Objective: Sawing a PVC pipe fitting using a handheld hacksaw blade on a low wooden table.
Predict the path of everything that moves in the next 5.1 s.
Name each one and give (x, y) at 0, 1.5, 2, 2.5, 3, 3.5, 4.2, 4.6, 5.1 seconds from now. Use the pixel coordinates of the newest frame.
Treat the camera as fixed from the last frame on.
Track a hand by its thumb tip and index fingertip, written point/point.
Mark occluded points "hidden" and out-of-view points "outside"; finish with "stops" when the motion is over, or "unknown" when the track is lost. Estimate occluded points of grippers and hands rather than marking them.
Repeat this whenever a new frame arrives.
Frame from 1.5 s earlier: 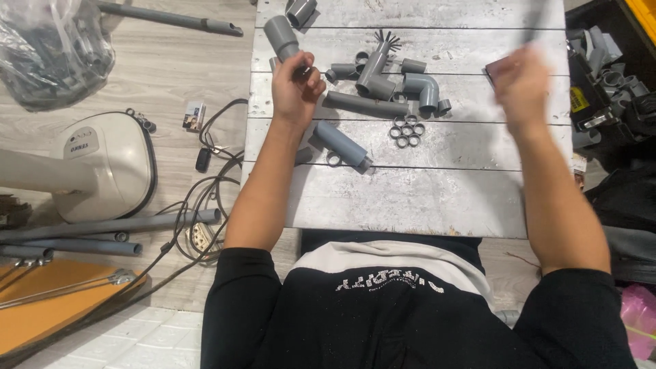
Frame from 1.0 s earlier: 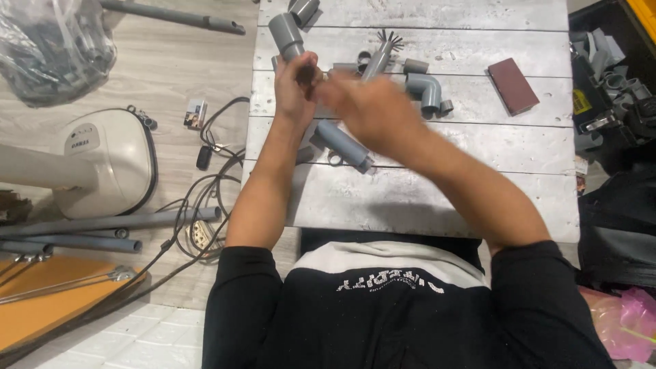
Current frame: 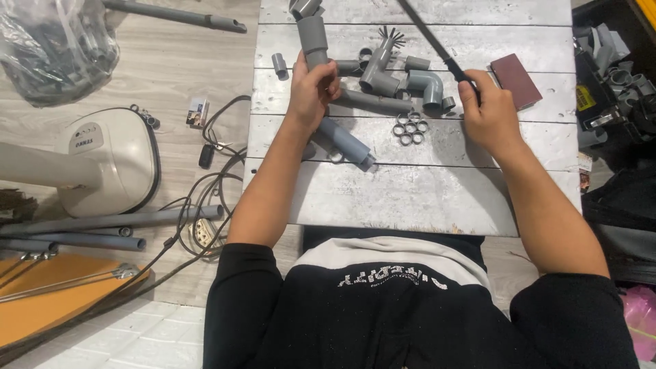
gray PVC pipe fitting with wide socket: (316, 49) (361, 70) (368, 76) (360, 71) (372, 76) (372, 76) (369, 80) stops
hacksaw blade with black handle: (428, 37) (377, 82) (377, 85) (377, 83) (377, 86) (377, 86) (377, 90) (378, 91) (374, 94)
left hand: (330, 67)/(325, 48) (371, 100)/(361, 54) (374, 105)/(364, 55) (370, 99)/(361, 55) (375, 108)/(369, 57) (375, 108)/(371, 58) (372, 111)/(365, 60) stops
right hand: (465, 86)/(463, 76) (438, 104)/(434, 95) (435, 106)/(431, 98) (438, 104)/(436, 97) (434, 107)/(432, 100) (435, 107)/(433, 100) (434, 111)/(431, 101) stops

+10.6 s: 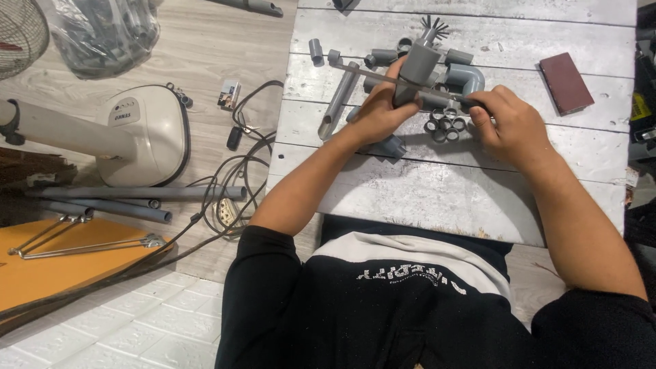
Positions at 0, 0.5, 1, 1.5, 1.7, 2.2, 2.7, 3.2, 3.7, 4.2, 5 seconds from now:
gray PVC pipe fitting with wide socket: (414, 75) (413, 73) (412, 74) (412, 74) (411, 73) (411, 78) (415, 79) (414, 80) (403, 63) (384, 54) (393, 63)
hacksaw blade with black handle: (414, 85) (415, 83) (414, 84) (414, 84) (413, 83) (228, 198) (170, 138) (96, 63) hidden hidden (101, 164)
left hand: (417, 107)/(412, 52) (417, 102)/(410, 53) (417, 104)/(410, 53) (416, 105)/(411, 54) (416, 102)/(407, 53) (413, 108)/(409, 60) (415, 110)/(411, 62) (414, 111)/(410, 63) (415, 92)/(400, 49) (403, 75)/(386, 43) (400, 67)/(394, 47)
right hand: (473, 108)/(470, 98) (475, 107)/(471, 99) (474, 107)/(471, 100) (473, 108)/(470, 102) (471, 106)/(469, 98) (282, 186)/(308, 176) (288, 146)/(284, 152) (175, 78)/(209, 75) (299, 19)/(284, 11) outside (213, 123)/(203, 108)

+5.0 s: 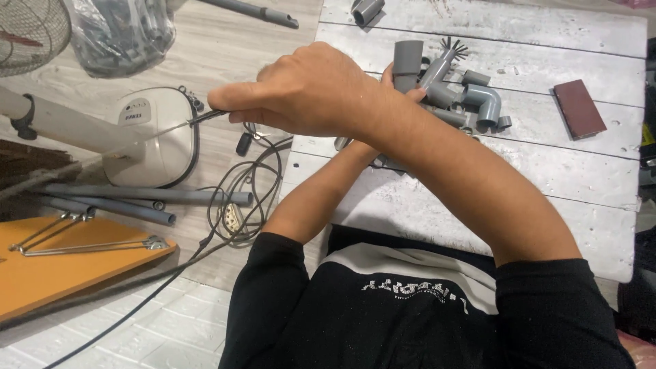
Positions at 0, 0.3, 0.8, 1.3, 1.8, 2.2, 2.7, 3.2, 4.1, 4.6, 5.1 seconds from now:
gray PVC pipe fitting with wide socket: (407, 68) (405, 65) (424, 69) (424, 72) (425, 72) (426, 71) (426, 73) (426, 74) (425, 77) (415, 67) (415, 67)
hacksaw blade with black handle: (123, 150) (151, 158) (449, 82) (447, 93) (447, 91) (446, 90) (445, 90) (444, 92) (445, 99) (450, 89) (446, 87)
left hand: (414, 72)/(408, 53) (412, 77)/(405, 52) (434, 101)/(422, 56) (436, 106)/(419, 52) (432, 102)/(422, 56) (432, 102)/(422, 55) (433, 101)/(422, 56) (432, 102)/(423, 59) (430, 104)/(425, 66) (421, 92)/(421, 68) (423, 96)/(418, 60)
right hand: (234, 115)/(226, 100) (272, 127)/(264, 105) (515, 108)/(517, 113) (505, 113)/(507, 114) (505, 113)/(504, 115) (504, 113)/(503, 117) (503, 113)/(500, 117) (504, 114)/(502, 119) (503, 113)/(496, 122) (513, 109)/(509, 116) (508, 113)/(505, 115)

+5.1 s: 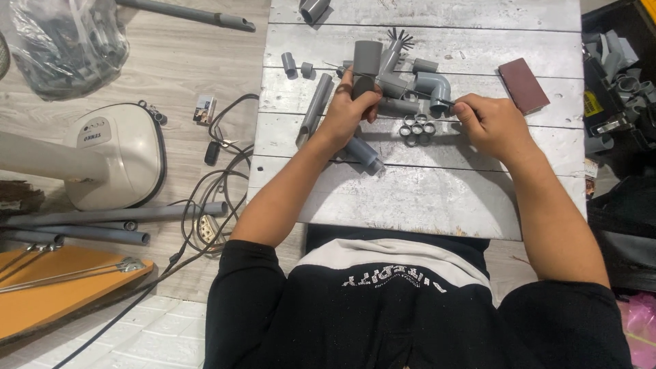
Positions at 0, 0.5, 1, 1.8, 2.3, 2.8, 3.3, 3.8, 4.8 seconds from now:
gray PVC pipe fitting with wide socket: (366, 70) (369, 71) (370, 71) (369, 70) (370, 69) (377, 71) (382, 78) stops
left hand: (376, 97)/(368, 63) (379, 98)/(373, 63) (380, 97)/(374, 64) (380, 97)/(370, 61) (382, 98)/(364, 57) (387, 102)/(371, 53) (389, 106)/(382, 60) (386, 104)/(376, 58) (387, 104)/(375, 59)
right hand: (456, 106)/(455, 107) (455, 105)/(454, 108) (456, 105)/(454, 109) (456, 106)/(455, 109) (462, 102)/(474, 107) (459, 101)/(471, 109) (449, 108)/(456, 116) stops

